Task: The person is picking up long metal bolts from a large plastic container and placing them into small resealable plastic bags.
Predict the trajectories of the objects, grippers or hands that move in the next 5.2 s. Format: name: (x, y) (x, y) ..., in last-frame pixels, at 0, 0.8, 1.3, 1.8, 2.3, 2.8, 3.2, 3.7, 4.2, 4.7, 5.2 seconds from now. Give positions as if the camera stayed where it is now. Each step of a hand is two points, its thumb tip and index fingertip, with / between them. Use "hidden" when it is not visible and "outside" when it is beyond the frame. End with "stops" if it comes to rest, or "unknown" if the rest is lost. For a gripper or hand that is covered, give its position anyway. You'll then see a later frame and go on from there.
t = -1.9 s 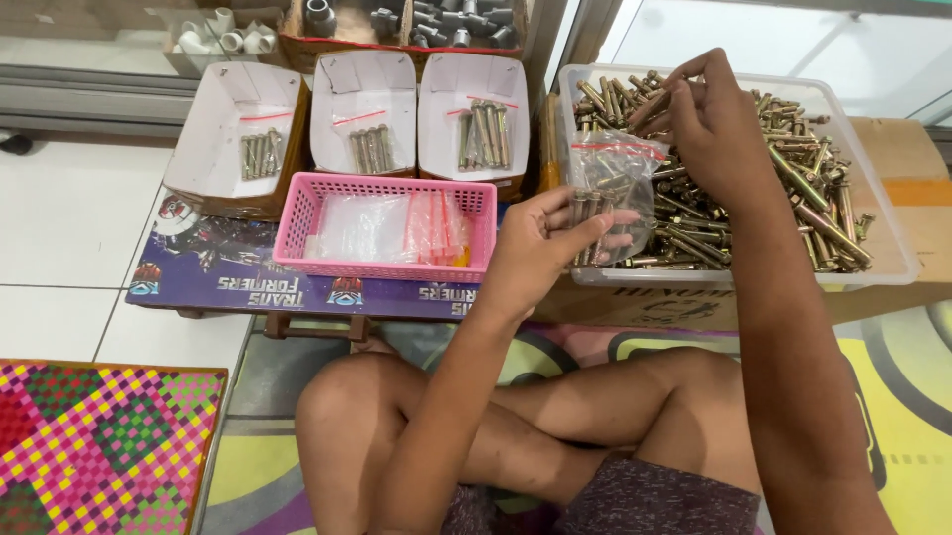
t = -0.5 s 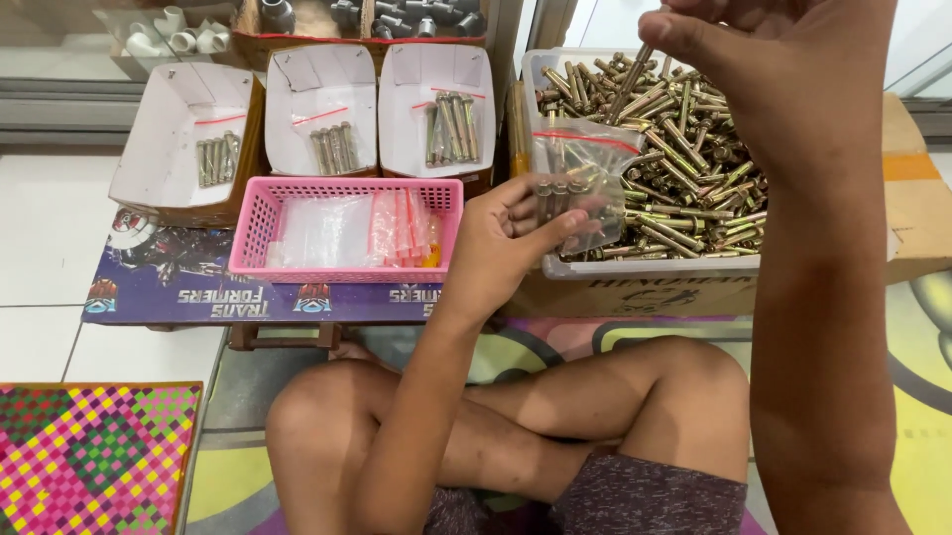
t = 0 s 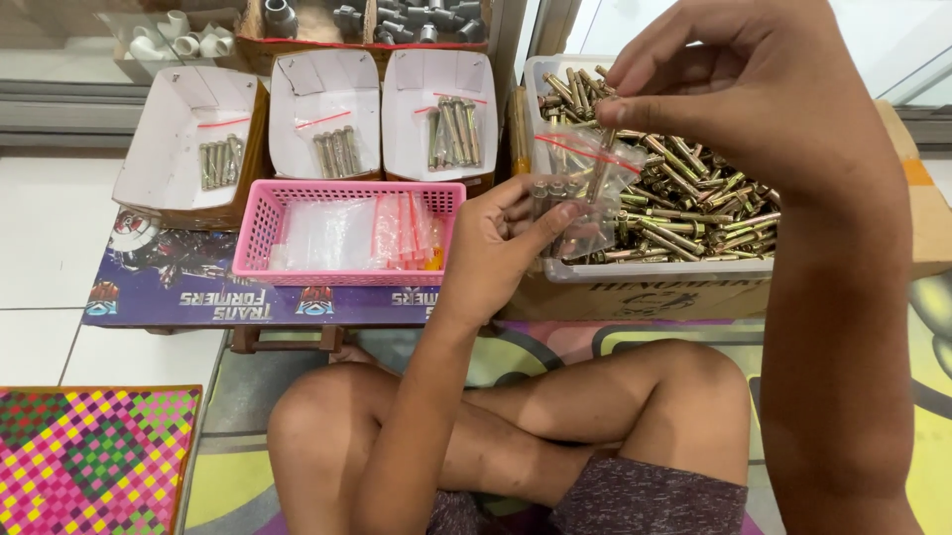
clear zip bag of bolts: (582, 193) (581, 196) (590, 187) (546, 176) (572, 182) (587, 189) (552, 171) (542, 172) (525, 169) (547, 170) (560, 181)
long brass-colored bolt: (601, 160) (600, 181) (601, 215) (559, 198) hidden hidden hidden hidden hidden hidden hidden
long brass-colored bolt: hidden hidden hidden hidden hidden hidden hidden hidden hidden (616, 183) (657, 77)
left hand: (571, 214)/(574, 187) (576, 219)/(578, 188) (593, 228)/(592, 179) (554, 200)/(554, 171) (568, 206)/(578, 188) (588, 225)/(593, 181) (568, 204)/(562, 168) (564, 204)/(553, 162) (541, 193)/(546, 161) (555, 201)/(561, 170) (567, 212)/(577, 177)
right hand: (610, 115)/(625, 89) (611, 135)/(628, 119) (636, 150)/(634, 118) (633, 106)/(629, 34) (620, 144)/(602, 138) (612, 114)/(638, 151) (651, 47)/(643, 76) (635, 160)/(620, 152) (651, 138)/(630, 139) (634, 185)/(623, 184) (677, 73)/(697, 1)

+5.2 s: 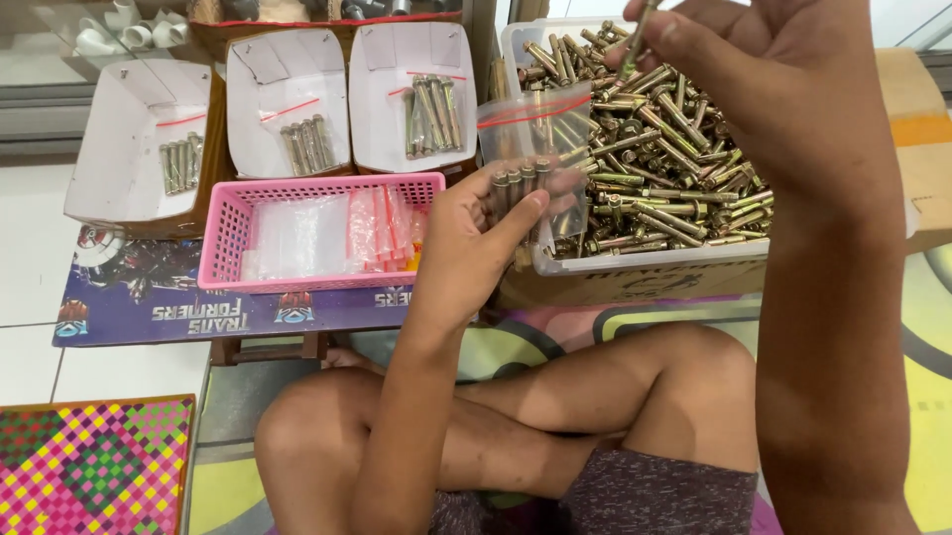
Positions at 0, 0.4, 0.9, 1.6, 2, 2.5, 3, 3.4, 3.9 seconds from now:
clear zip bag of bolts: (535, 166) (541, 179) (535, 175) (526, 180) (529, 187) (532, 179) (531, 166) (563, 181) (591, 187)
long brass-colored bolt: (637, 40) (567, 53) (558, 90) (545, 145) (547, 202) (558, 200) (566, 193) (587, 211) (615, 213)
left hand: (545, 201)/(555, 161) (541, 210)/(553, 172) (544, 207)/(555, 168) (543, 196)/(546, 162) (542, 196)/(551, 167) (561, 206)/(557, 153) (538, 198)/(538, 155) (567, 213)/(577, 172) (604, 234)/(605, 193)
right hand: (660, 34)/outside (584, 45)/outside (581, 56)/(581, 19) (560, 90)/(549, 74) (563, 152)/(557, 139) (551, 100)/(544, 93) (570, 192)/(571, 159) (613, 196)/(616, 168) (623, 216)/(646, 179)

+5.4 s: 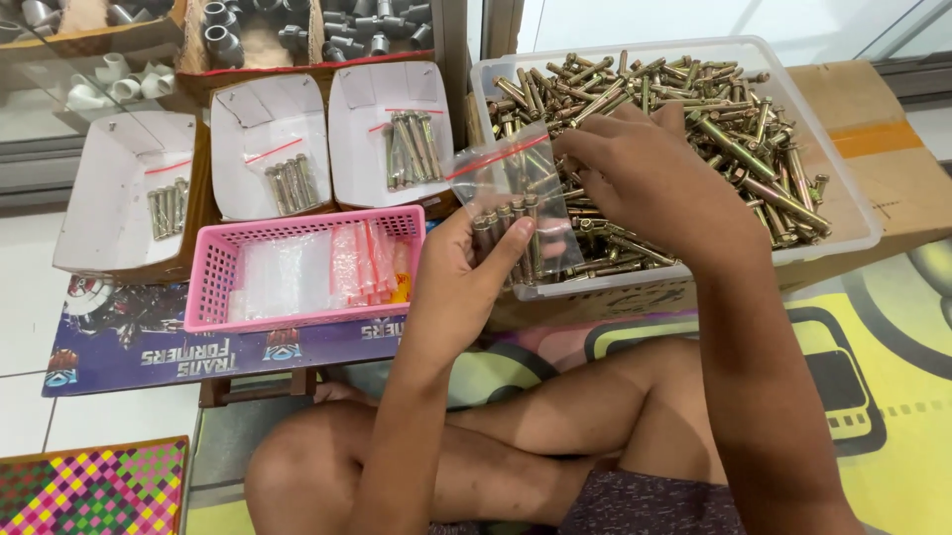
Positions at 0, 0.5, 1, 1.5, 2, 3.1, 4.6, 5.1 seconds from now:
clear zip bag of bolts: (515, 208) (507, 215) (510, 221) (515, 222) (519, 223) (508, 224) (499, 237) (498, 234)
long brass-colored bolt: hidden (571, 72) (517, 119) (506, 113) (539, 160) (520, 188) (536, 228) hidden
left hand: (527, 231)/(531, 207) (519, 237)/(527, 212) (517, 242)/(522, 213) (521, 245)/(526, 219) (515, 237)/(528, 215) (507, 228)/(524, 217) (511, 226)/(508, 193) (505, 224)/(499, 199)
right hand: (583, 171)/(565, 160) (589, 19)/(581, 19) (514, 108)/(537, 36) (500, 113)/(527, 8) (523, 140)/(526, 122) (525, 151)/(533, 121) (537, 183)/(537, 158) (524, 163)/(534, 143)

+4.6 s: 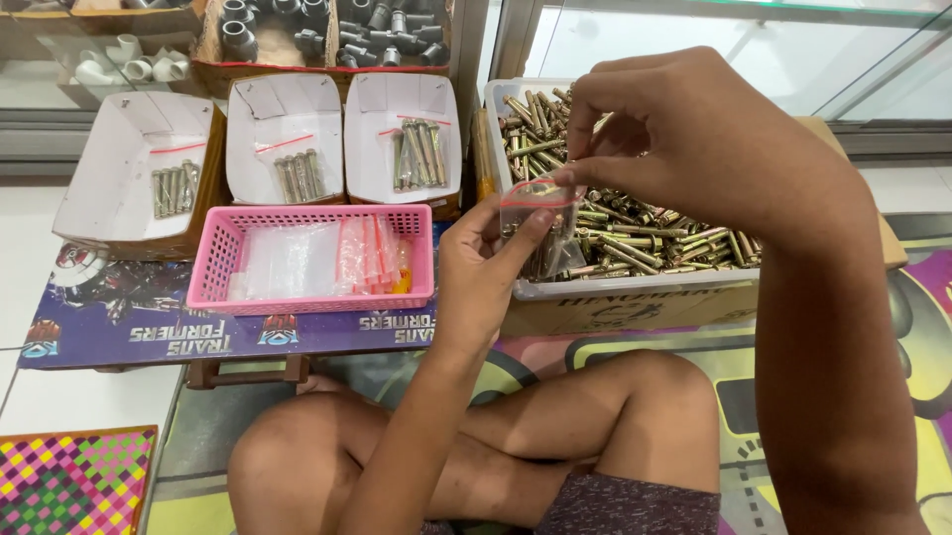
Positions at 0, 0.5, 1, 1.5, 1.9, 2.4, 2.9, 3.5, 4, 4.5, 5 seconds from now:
clear zip bag of bolts: (537, 230) (537, 227) (532, 232) (540, 226) (540, 215) (556, 232) (609, 277) (619, 276) (599, 245) (601, 250) (602, 253)
left hand: (546, 222)/(541, 193) (544, 219)/(537, 197) (536, 214)/(530, 201) (565, 234)/(533, 180) (574, 248)/(542, 181) (555, 229)/(560, 191) (591, 248)/(608, 248) (600, 231)/(616, 238) (587, 187)/(596, 219) (599, 192)/(603, 230) (603, 199)/(609, 238)
right hand: (583, 181)/(586, 157) (571, 162)/(582, 145) (579, 192)/(571, 171) (564, 170)/(568, 149) (570, 279)/(565, 234) (592, 287)/(597, 209) (646, 271)/(638, 242) (653, 247)/(657, 245) (637, 199)/(627, 203) (619, 207)/(609, 223) (616, 214)/(610, 232)

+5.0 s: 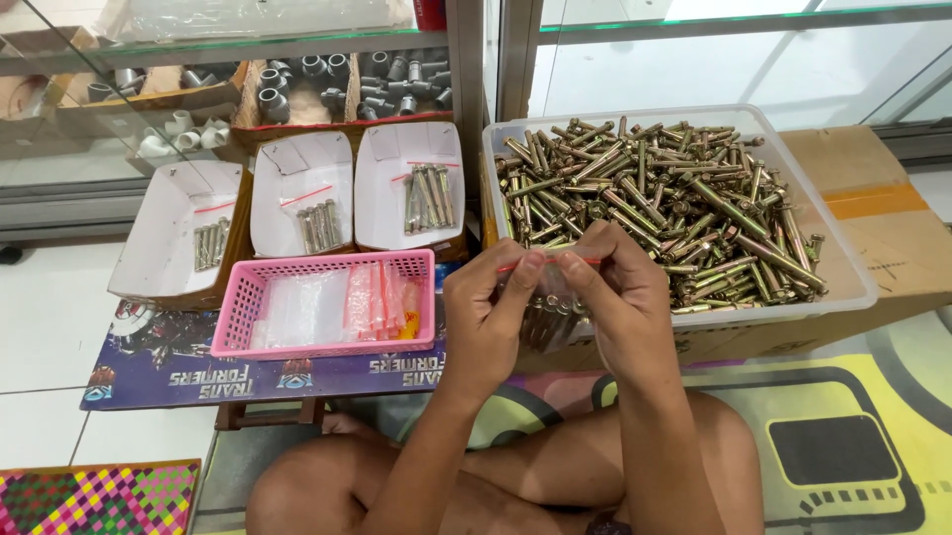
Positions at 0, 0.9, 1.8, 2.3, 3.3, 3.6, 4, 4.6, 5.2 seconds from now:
clear zip bag of bolts: (550, 300) (548, 298) (512, 294) (506, 262) (150, 224) (161, 236) (170, 237) (189, 235) (189, 235)
left hand: (537, 250)/(553, 286) (528, 248)/(539, 300) (459, 241)/(500, 270) (459, 292)/(444, 242) (137, 233)/(128, 221) (139, 248)/(143, 242) (154, 232)/(146, 216) (272, 326)/(273, 313) (284, 302)/(292, 301)
right hand: (569, 258)/(565, 276) (570, 259)/(556, 279) (496, 300)/(516, 267) (516, 265)/(505, 239) (177, 214)/(158, 176) (199, 226)/(184, 229) (193, 223)/(199, 231) (324, 269)/(341, 266) (333, 279)/(345, 266)

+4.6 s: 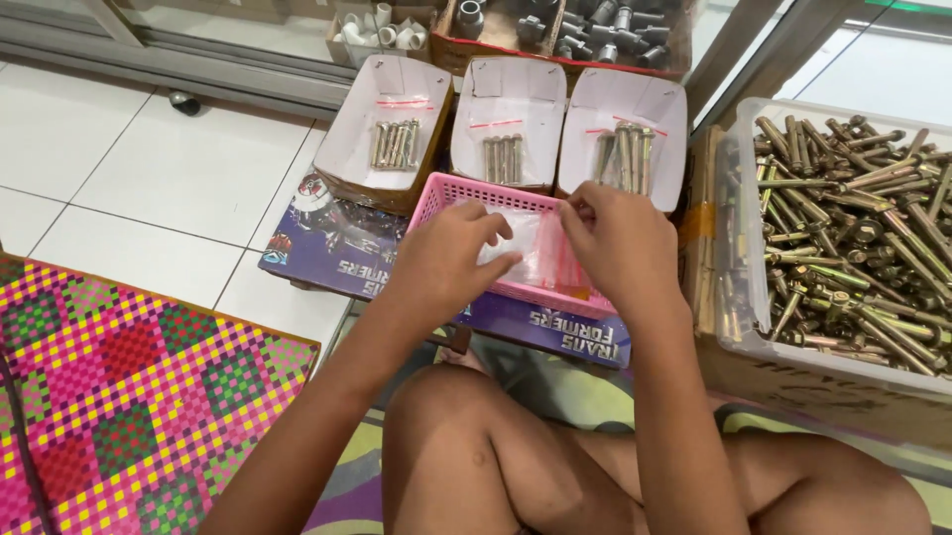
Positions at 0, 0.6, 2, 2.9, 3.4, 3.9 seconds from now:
empty clear zip bag: hidden (574, 244) outside outside outside outside
left hand: (507, 258)/(504, 244) (542, 239)/(541, 240) unknown
right hand: (567, 214)/(576, 216) (603, 232)/(613, 221) outside outside outside outside

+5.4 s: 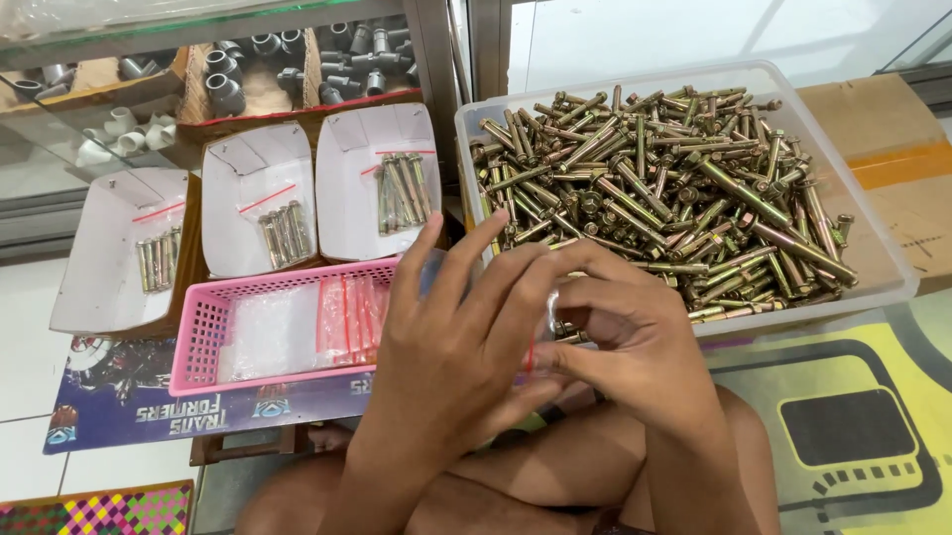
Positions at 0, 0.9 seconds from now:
empty clear zip bag: (533, 330) (539, 291)
left hand: (570, 377)/(556, 248) (563, 344)/(553, 226)
right hand: (536, 361)/(536, 322) (566, 321)/(563, 281)

